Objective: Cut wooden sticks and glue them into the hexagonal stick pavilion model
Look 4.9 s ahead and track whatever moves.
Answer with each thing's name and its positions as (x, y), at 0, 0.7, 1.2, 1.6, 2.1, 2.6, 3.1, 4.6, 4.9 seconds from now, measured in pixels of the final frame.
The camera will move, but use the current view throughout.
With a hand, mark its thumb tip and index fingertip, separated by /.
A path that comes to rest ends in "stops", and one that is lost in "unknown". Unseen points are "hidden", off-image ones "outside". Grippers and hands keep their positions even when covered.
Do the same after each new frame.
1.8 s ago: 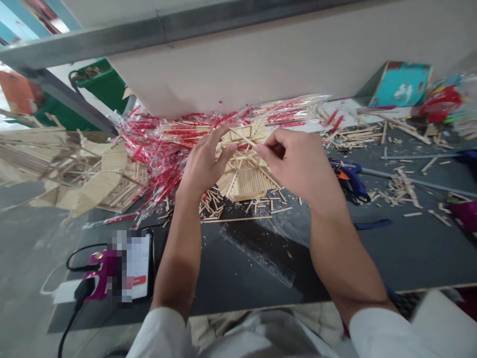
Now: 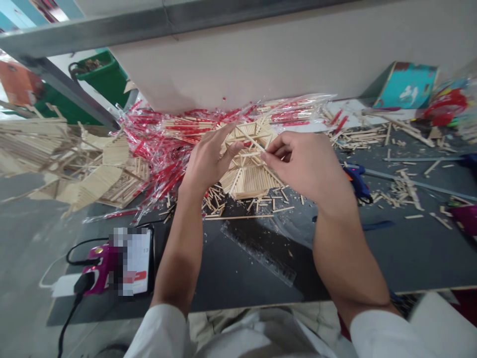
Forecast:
thin wooden stick: (250, 138) (250, 138) (252, 137) (279, 138) (265, 233) stops
clear plastic ruler: (258, 254) (258, 254) (258, 254) (258, 254) (258, 254) (252, 249) (252, 249) (274, 132) (269, 144)
left hand: (242, 145)/(241, 123) (243, 150)/(241, 123) (244, 149)/(240, 123) (223, 137)/(224, 128) (218, 144)/(217, 138) (217, 147)/(215, 139) (217, 152)/(216, 144) (259, 155)/(255, 139) (260, 154)/(252, 157)
right hand: (266, 157)/(267, 159) (266, 155)/(268, 158) (270, 153)/(272, 158) (294, 153)/(299, 157) (288, 234)/(290, 241) (272, 264)/(274, 255) (270, 265)/(275, 261) (263, 137)/(274, 140) (261, 152)/(270, 149)

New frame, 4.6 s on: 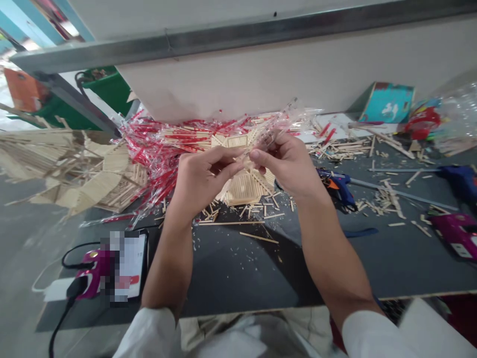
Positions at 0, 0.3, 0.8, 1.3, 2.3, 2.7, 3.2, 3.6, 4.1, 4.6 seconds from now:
hexagonal stick pavilion model: (241, 169) (241, 169) (241, 169) (241, 169) (236, 165) (237, 160) (240, 153) (242, 154) (242, 156) (241, 158)
clear plastic ruler: (257, 147) (253, 158) (245, 168) (299, 137) (281, 157) (281, 156) (300, 146) (311, 135) (284, 141) (274, 142)
left hand: (245, 166)/(242, 152) (245, 166)/(239, 168) (237, 185)/(228, 186) (202, 175)/(194, 185) (221, 171)/(206, 186) (221, 157)/(219, 165) (219, 161)/(213, 148) (221, 160)/(215, 150) (222, 163)/(218, 152) (223, 169)/(219, 152)
right hand: (246, 152)/(258, 153) (244, 165)/(255, 161) (236, 188)/(246, 175) (297, 129)/(300, 141) (275, 136)/(278, 143) (275, 135)/(272, 143) (300, 127)/(300, 136) (313, 115)/(311, 133) (286, 127)/(293, 139) (274, 126)/(283, 137)

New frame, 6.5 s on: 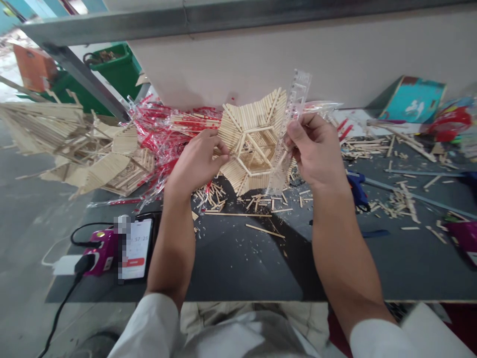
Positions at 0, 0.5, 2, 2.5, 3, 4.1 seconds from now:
clear plastic ruler: (288, 131) (289, 131) (304, 125) (315, 119) (310, 123) (289, 117)
left hand: (225, 158)/(226, 158) (221, 153)/(223, 151) (233, 148)/(226, 128) unknown
right hand: (289, 121)/(295, 132) (288, 121)/(295, 130) (307, 111)/(311, 124) (324, 104)/(313, 123) (313, 107)/(311, 123) (264, 139)/(289, 129)

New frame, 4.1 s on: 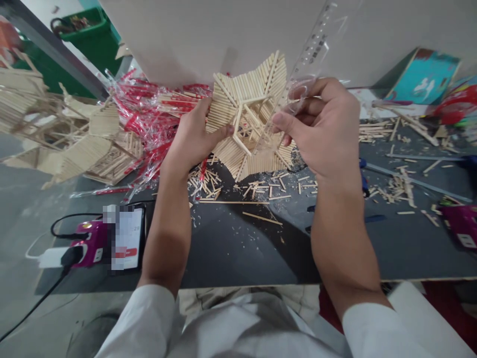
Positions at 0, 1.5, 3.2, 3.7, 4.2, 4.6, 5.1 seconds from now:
clear plastic ruler: (294, 85) (300, 66) (291, 85) stops

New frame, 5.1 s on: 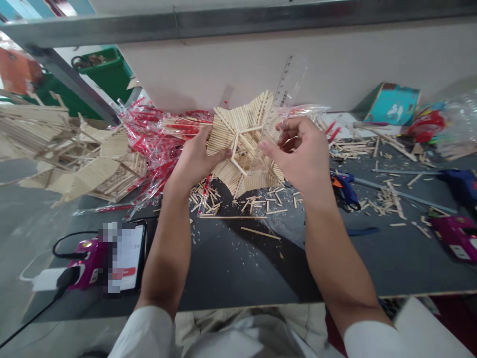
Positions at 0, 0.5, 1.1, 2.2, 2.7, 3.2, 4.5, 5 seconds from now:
clear plastic ruler: (278, 117) (278, 118) (307, 81) (278, 199) (281, 198) (331, 157) (285, 110) (286, 107)
left hand: (232, 153)/(224, 131) (230, 153)/(224, 130) (222, 140)/(219, 133) (224, 162)/(212, 170) (239, 158)/(229, 158) (244, 187)/(236, 165) (242, 195)/(232, 174) (243, 195)/(234, 175)
right hand: (259, 145)/(278, 133) (258, 144)/(278, 132) (281, 117)/(291, 125) (285, 189)/(292, 186) (289, 187)/(293, 185) (313, 175)/(313, 177) (271, 148)/(280, 137) (270, 144)/(278, 136)

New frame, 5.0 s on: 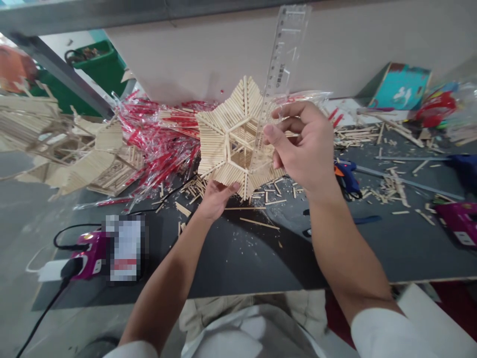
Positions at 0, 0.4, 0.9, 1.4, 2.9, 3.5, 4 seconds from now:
left hand: (240, 184)/(231, 165) (240, 185)/(234, 176) (240, 186)/(235, 180) (240, 186)/(236, 172) (241, 187)/(235, 175) (241, 187)/(235, 170) (241, 187)/(236, 178)

